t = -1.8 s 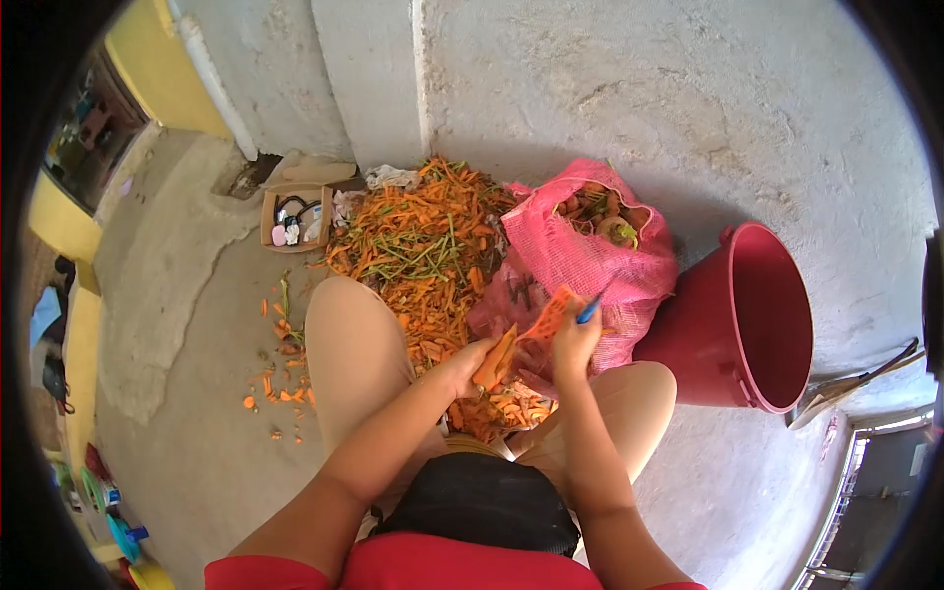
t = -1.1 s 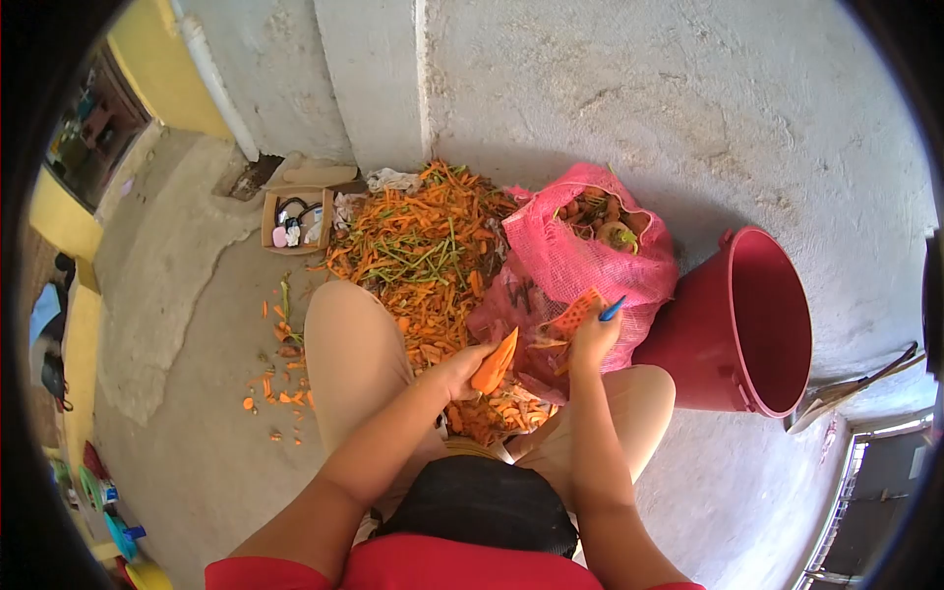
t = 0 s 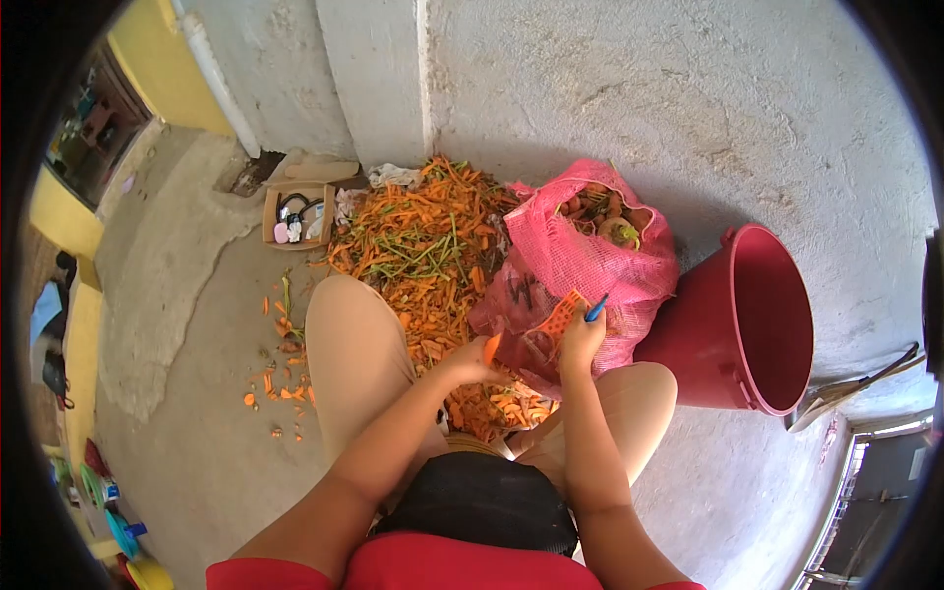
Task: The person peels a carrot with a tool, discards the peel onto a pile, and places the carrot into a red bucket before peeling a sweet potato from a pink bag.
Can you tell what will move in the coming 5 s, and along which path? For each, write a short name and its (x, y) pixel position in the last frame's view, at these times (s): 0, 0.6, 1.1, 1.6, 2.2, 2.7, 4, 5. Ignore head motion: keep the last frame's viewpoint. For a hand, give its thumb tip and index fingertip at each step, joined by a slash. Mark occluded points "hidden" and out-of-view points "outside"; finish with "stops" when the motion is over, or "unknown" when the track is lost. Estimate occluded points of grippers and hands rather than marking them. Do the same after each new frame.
small carrot: (491, 350) (502, 351) (505, 357) (512, 350) (519, 350) (503, 353) (505, 356) (509, 347)
orange plastic peeler: (558, 317) (536, 320) (536, 323) (559, 313) (570, 313) (531, 322) (528, 321) (551, 309)
blue-handled knife: (597, 307) (579, 309) (572, 316) (597, 310) (602, 302) (564, 319) (559, 313) (584, 304)
left hand: (500, 378)/(487, 341) (513, 367)/(515, 342) (514, 382)/(527, 351) (517, 379)/(526, 351) (507, 383)/(528, 352) (510, 378)/(522, 352) stops
right hand: (583, 302)/(582, 313) (556, 299)/(564, 313) (562, 306)/(575, 306) (580, 299)/(586, 303) (589, 300)/(596, 305) (550, 309)/(556, 308) (548, 308)/(561, 304) (566, 296)/(581, 299)

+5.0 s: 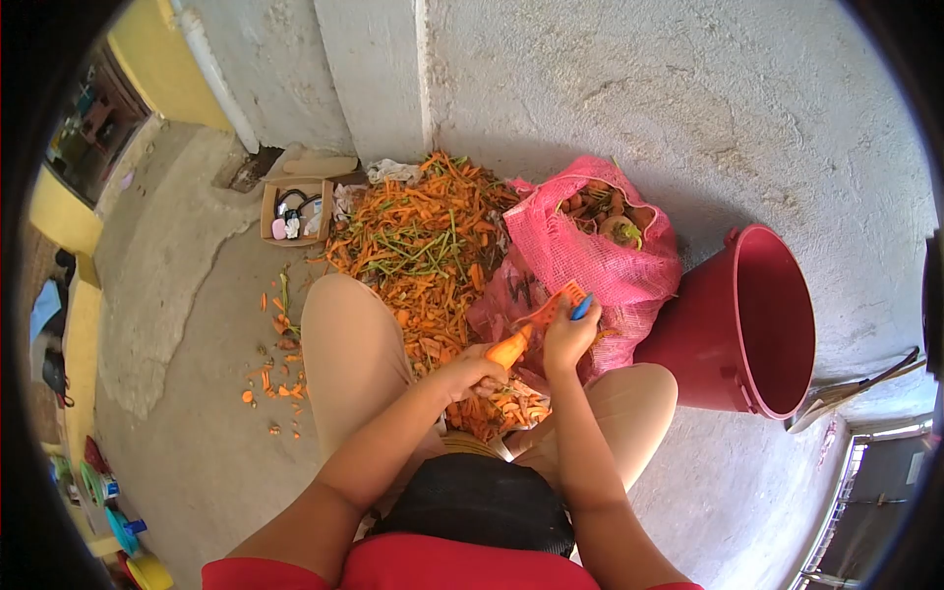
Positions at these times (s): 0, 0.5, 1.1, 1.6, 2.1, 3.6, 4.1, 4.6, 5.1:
small carrot: (507, 350) (484, 328) (488, 319) (497, 332) (480, 320) (613, 296) hidden hidden hidden
large thick carrot: (621, 229) (621, 229) (621, 229) (621, 229) (621, 229) (621, 229) (621, 229) (631, 232) (612, 192)
orange plastic peeler: (550, 310) (529, 341) (499, 370) (517, 345) (504, 373) (624, 325) (636, 326) stops
blue-handled knife: (584, 305) (550, 316) (509, 343) (553, 307) (505, 344) (678, 303) (682, 313) (675, 309) (667, 311)
left hand: (507, 379)/(518, 361) (484, 339)/(476, 329) (503, 326)/(498, 310) (498, 351)/(494, 324) (488, 336)/(479, 314) (513, 348)/(502, 311) (545, 338)/(541, 322) (624, 240)/(634, 225) (604, 153)/(589, 158)
right hand: (566, 297)/(581, 300) (536, 321)/(540, 318) (495, 354)/(495, 358) (527, 317)/(525, 317) (504, 356)/(509, 352) (652, 300)/(633, 299) (660, 306)/(653, 300) (653, 301)/(648, 303) (649, 301)/(645, 306)

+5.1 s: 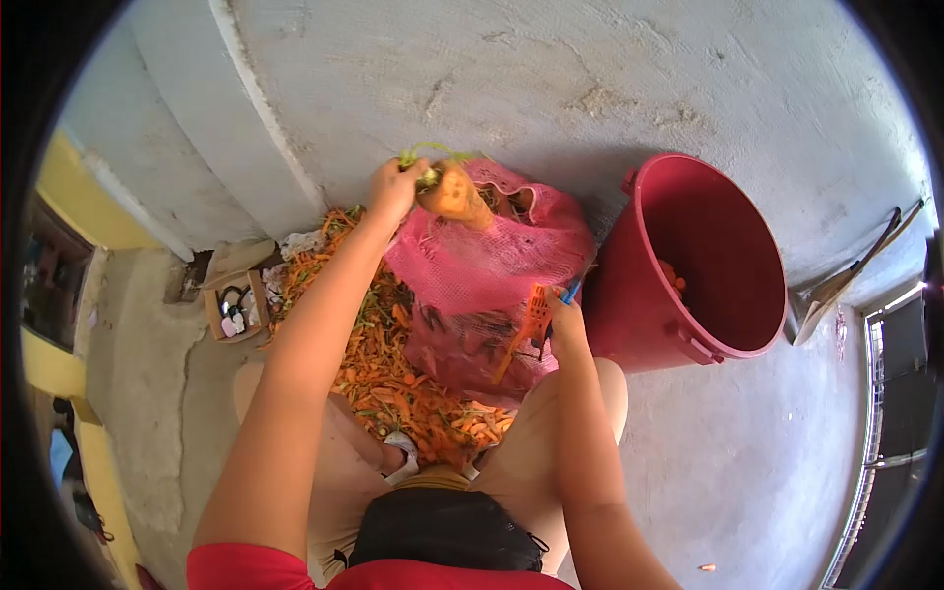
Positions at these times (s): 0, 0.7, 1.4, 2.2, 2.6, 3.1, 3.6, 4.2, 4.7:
large thick carrot: (456, 196) (452, 305) (412, 342) (362, 338) (369, 338) (368, 344) (367, 340) (376, 347) (370, 341)
orange plastic peeler: (537, 316) (476, 349) (439, 385) hidden hidden hidden hidden hidden hidden
blue-handled knife: (571, 291) (509, 306) (451, 333) (407, 390) (406, 390) (409, 392) (410, 384) (469, 377) (414, 383)
left hand: (427, 162)/(420, 173) (417, 338)/(421, 341) (415, 332)/(420, 328) (365, 326)/(361, 318) (374, 334)/(363, 323) (370, 335)/(367, 326) (373, 330)/(370, 324) (387, 346)/(376, 329) (377, 331)/(372, 331)
right hand: (547, 288)/(545, 294) (482, 315)/(476, 318) (428, 359)/(426, 362) (426, 389)/(432, 385) (419, 396)/(429, 392) (425, 395)/(436, 392) (426, 384)/(435, 382) stops

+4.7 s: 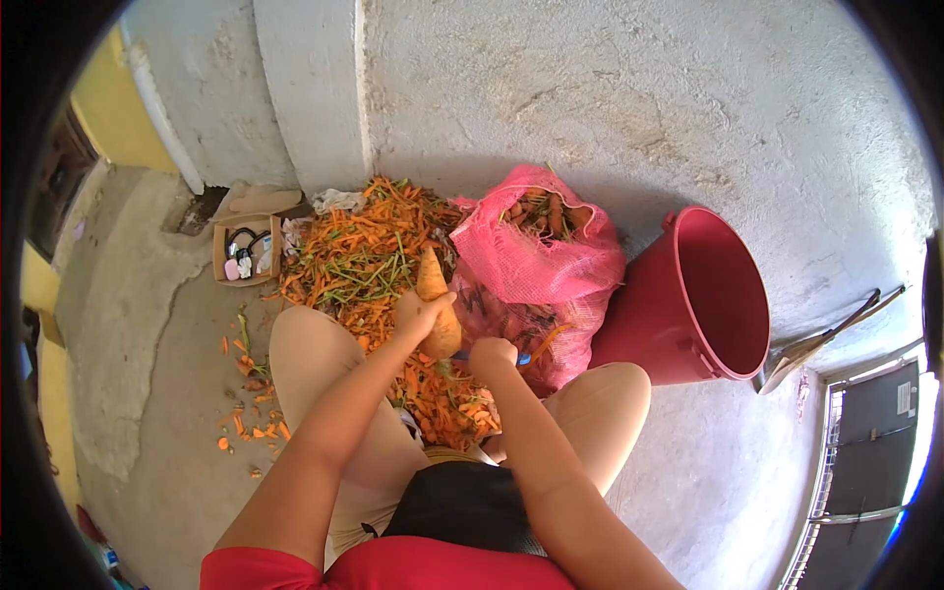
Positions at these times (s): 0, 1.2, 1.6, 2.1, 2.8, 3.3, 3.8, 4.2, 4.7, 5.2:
large thick carrot: (437, 307) (419, 288) (421, 279) (426, 284) (426, 283) (411, 276) (454, 299) (460, 330) (471, 341) (467, 342)
orange plastic peeler: hidden (479, 367) (442, 358) (438, 351) (487, 348) (469, 353) (526, 309) (469, 306) (551, 259) (493, 295)
blue-handled knife: (463, 355) (499, 331) (469, 322) (459, 324) (502, 298) (489, 313) (574, 282) (495, 273) (590, 241) (530, 269)
left hand: (453, 297)/(441, 297) (379, 259)/(412, 260) (378, 250)/(411, 252) (379, 254)/(419, 256) (386, 247)/(425, 255) (373, 247)/(401, 250) (441, 263)/(464, 272) (460, 285)/(488, 295) (463, 295)/(491, 315) (465, 297)/(490, 316)
right hand: (478, 357)/(481, 355) (481, 331)/(476, 339) (447, 334)/(442, 344) (442, 330)/(433, 333) (482, 311)/(467, 314) (471, 321)/(463, 325) (542, 278)/(537, 286) (481, 280)/(500, 272) (571, 237)/(575, 255) (519, 265)/(524, 279)

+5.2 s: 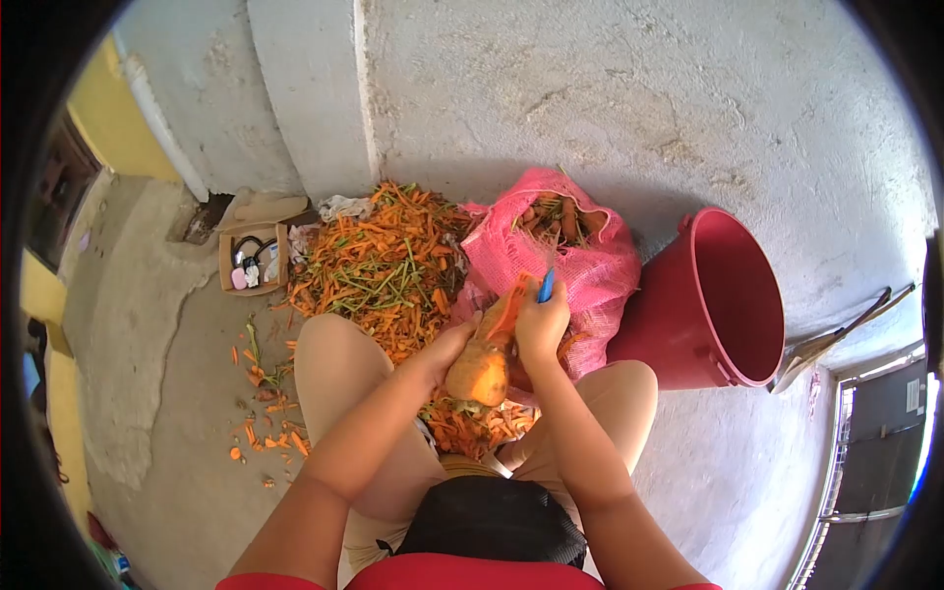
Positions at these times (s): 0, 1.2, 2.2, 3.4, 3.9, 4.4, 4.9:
large thick carrot: (482, 360) (470, 343) (482, 341) (479, 341) (487, 367) (483, 361) (488, 346)
orange plastic peeler: (509, 311) (471, 306) (562, 286) (545, 277) (569, 264) (517, 309) (555, 295)
blue-handled knife: (547, 283) (498, 259) (594, 271) (587, 260) (599, 244) (555, 297) (600, 289)
left hand: (480, 313)/(505, 332) (464, 295)/(486, 305) (475, 309)/(498, 321) (474, 304)/(502, 315) (487, 326)/(509, 345) (480, 312)/(506, 325) (482, 309)/(513, 323)
right hand: (535, 279)/(540, 294) (486, 272)/(498, 273) (567, 266)/(571, 278) (559, 259)/(564, 256) (588, 249)/(596, 255) (537, 285)/(546, 289) (572, 273)/(573, 278)

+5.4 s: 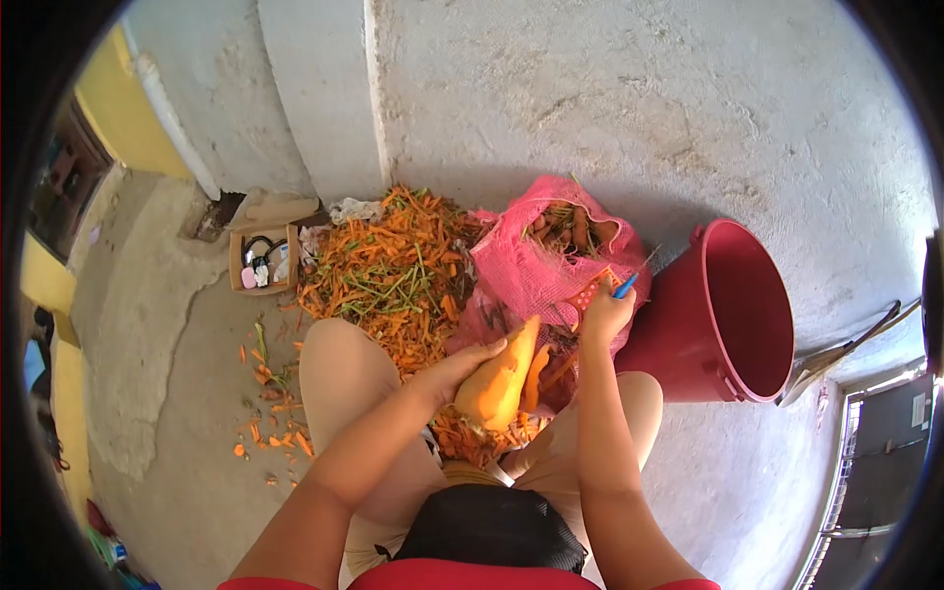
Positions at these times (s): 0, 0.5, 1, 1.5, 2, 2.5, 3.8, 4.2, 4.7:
large thick carrot: (499, 379) (485, 384) (482, 359) (492, 385) (480, 372) (499, 393) (490, 371) (494, 390) (494, 392)
orange plastic peeler: (587, 296) (524, 325) (513, 339) (583, 298) (484, 352) (559, 289) (540, 349) (531, 358) (584, 351)
blue-handled knife: (628, 283) (563, 295) (551, 321) (618, 281) (511, 326) (577, 259) (595, 328) (575, 331) (627, 336)
left hand: (503, 341)/(519, 359) (497, 338)/(517, 358) (481, 318)/(505, 329) (498, 334)/(514, 355) (482, 318)/(508, 333) (505, 340)/(526, 367) (470, 342)/(506, 343) (485, 357)/(518, 366) (476, 368)/(499, 372)
right hand: (605, 277)/(611, 287) (552, 289)/(563, 299) (527, 313)/(538, 310) (599, 278)/(602, 291) (498, 328)/(511, 318) (567, 270)/(578, 277) (555, 324)/(558, 328) (553, 325)/(561, 338) (599, 330)/(598, 334)

